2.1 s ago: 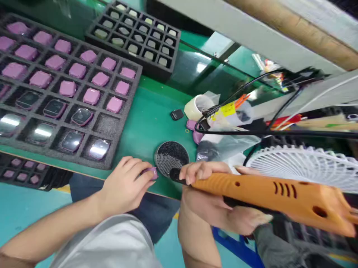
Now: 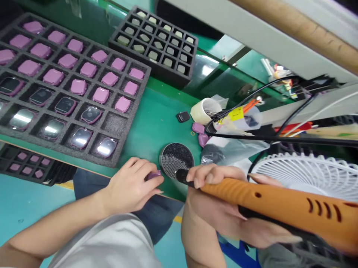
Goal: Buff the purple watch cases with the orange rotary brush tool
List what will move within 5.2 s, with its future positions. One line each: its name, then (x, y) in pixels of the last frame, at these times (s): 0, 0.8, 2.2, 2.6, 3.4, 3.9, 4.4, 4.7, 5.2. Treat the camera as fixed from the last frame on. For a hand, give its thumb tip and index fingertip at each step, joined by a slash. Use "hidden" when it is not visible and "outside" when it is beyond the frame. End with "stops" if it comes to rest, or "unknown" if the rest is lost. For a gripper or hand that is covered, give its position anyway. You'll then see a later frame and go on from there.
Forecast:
orange electric rotary tool: (280, 205) (269, 197) (256, 209) (297, 216) (273, 203) (271, 207) (293, 224) (270, 217) (254, 214)
purple watch case: (154, 175) (154, 178) (156, 179) (154, 177) (158, 181) (155, 179) stops
right hand: (304, 244)/(255, 177) (282, 224)/(249, 174) (297, 259)/(227, 178) (309, 247)/(263, 184) (290, 233)/(242, 179) (305, 243)/(242, 180) (339, 265)/(268, 189) (329, 262)/(243, 187) (301, 250)/(226, 185)

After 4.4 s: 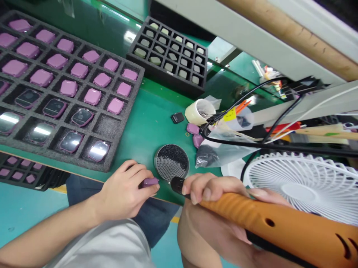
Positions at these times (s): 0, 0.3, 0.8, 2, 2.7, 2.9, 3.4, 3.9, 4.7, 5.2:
orange electric rotary tool: (285, 229) (263, 222) (247, 218) (269, 210) (266, 223) (260, 220) (247, 218) (248, 216) (281, 245) (287, 215)
purple watch case: (149, 182) (150, 182) (150, 182) (150, 180) (151, 182) (150, 182) (152, 183) (151, 181) (110, 125) (107, 127)
left hand: (152, 190)/(159, 186) (151, 191)/(158, 188) (152, 190)/(157, 187) (155, 197)/(156, 185) (156, 195)/(158, 187) (157, 195)/(159, 187) (157, 195)/(159, 187) (156, 196)/(157, 186) (112, 113)/(110, 104) (119, 104)/(113, 91)
right hand: outside/(261, 192) outside/(236, 190) (294, 257)/(219, 188) (300, 249)/(233, 183) outside/(235, 191) (321, 262)/(229, 191) (307, 262)/(221, 187) (294, 263)/(214, 185) outside/(256, 214) (292, 235)/(276, 186)

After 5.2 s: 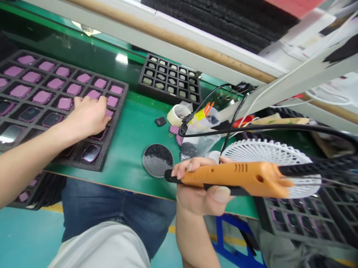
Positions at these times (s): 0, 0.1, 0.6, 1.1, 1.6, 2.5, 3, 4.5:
orange electric rotary tool: (227, 175) (221, 172) (215, 171) (214, 172) (206, 172) (185, 174) (179, 173) (206, 163)
purple watch case: (109, 114) (110, 114) (125, 148) (137, 173) (140, 178) (141, 178) (141, 179) (142, 175)
left hand: (109, 114)/(104, 103) (109, 114)/(107, 101) (132, 155)/(135, 153) (140, 181)/(146, 177) (144, 187)/(149, 182) (144, 188)/(148, 183) (144, 188)/(149, 183) (141, 190)/(147, 180)
right hand: (226, 186)/(222, 158) (221, 184)/(213, 157) (216, 183)/(205, 156) (223, 191)/(208, 159) (242, 201)/(195, 155) (197, 187)/(181, 158) (185, 176)/(172, 161) (218, 182)/(189, 152)

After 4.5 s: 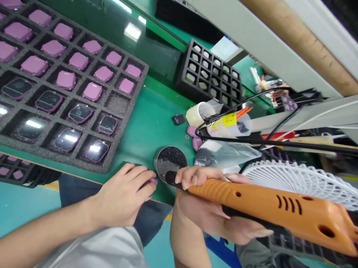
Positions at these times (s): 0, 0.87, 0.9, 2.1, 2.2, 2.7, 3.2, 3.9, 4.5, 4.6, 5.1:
orange electric rotary tool: (263, 204) (263, 208) (262, 208) (257, 229) (255, 229) (239, 229) (277, 214) (279, 219) (266, 232) (266, 233) (246, 232)
left hand: (148, 195)/(155, 186) (153, 196)/(157, 188) (153, 196)/(157, 188) (154, 197)/(159, 188) (154, 198)/(159, 188) (155, 198)/(156, 189) (154, 200)/(156, 188) (150, 192)/(157, 188) (152, 195)/(158, 190) stops
right hand: (282, 238)/(233, 179) (276, 238)/(231, 180) (274, 238)/(231, 180) outside/(234, 199) (281, 263)/(226, 194) (258, 261)/(216, 202) outside/(240, 187) outside/(243, 189) outside/(231, 200) outside/(232, 200) outside/(221, 201)

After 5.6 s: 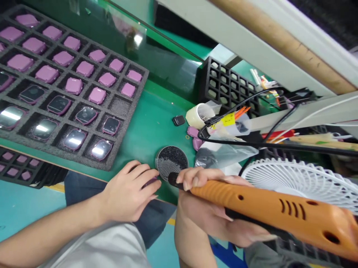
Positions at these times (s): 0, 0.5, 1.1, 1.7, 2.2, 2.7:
orange electric rotary tool: (266, 208) (260, 204) (274, 225) (253, 222) (245, 220) (283, 247)
left hand: (153, 194)/(160, 184) (153, 196)/(158, 186) (157, 197)/(158, 187) (157, 198)/(158, 188) (156, 198)/(157, 189) (150, 184)/(151, 176)
right hand: (293, 250)/(232, 183) (280, 232)/(224, 178) (301, 256)/(238, 192) outside/(222, 190) (273, 251)/(212, 187) outside/(252, 215)

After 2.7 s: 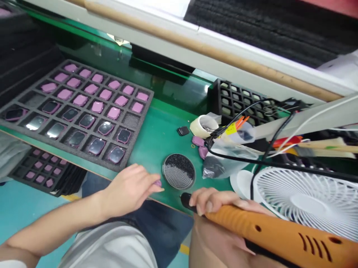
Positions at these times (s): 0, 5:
orange electric rotary tool: (277, 236) (236, 197)
purple watch case: (157, 182) (133, 120)
purple watch case: (114, 112) (147, 166)
left hand: (158, 186)/(160, 180) (143, 169)/(152, 165)
right hand: outside/(245, 206) (236, 237)/(227, 188)

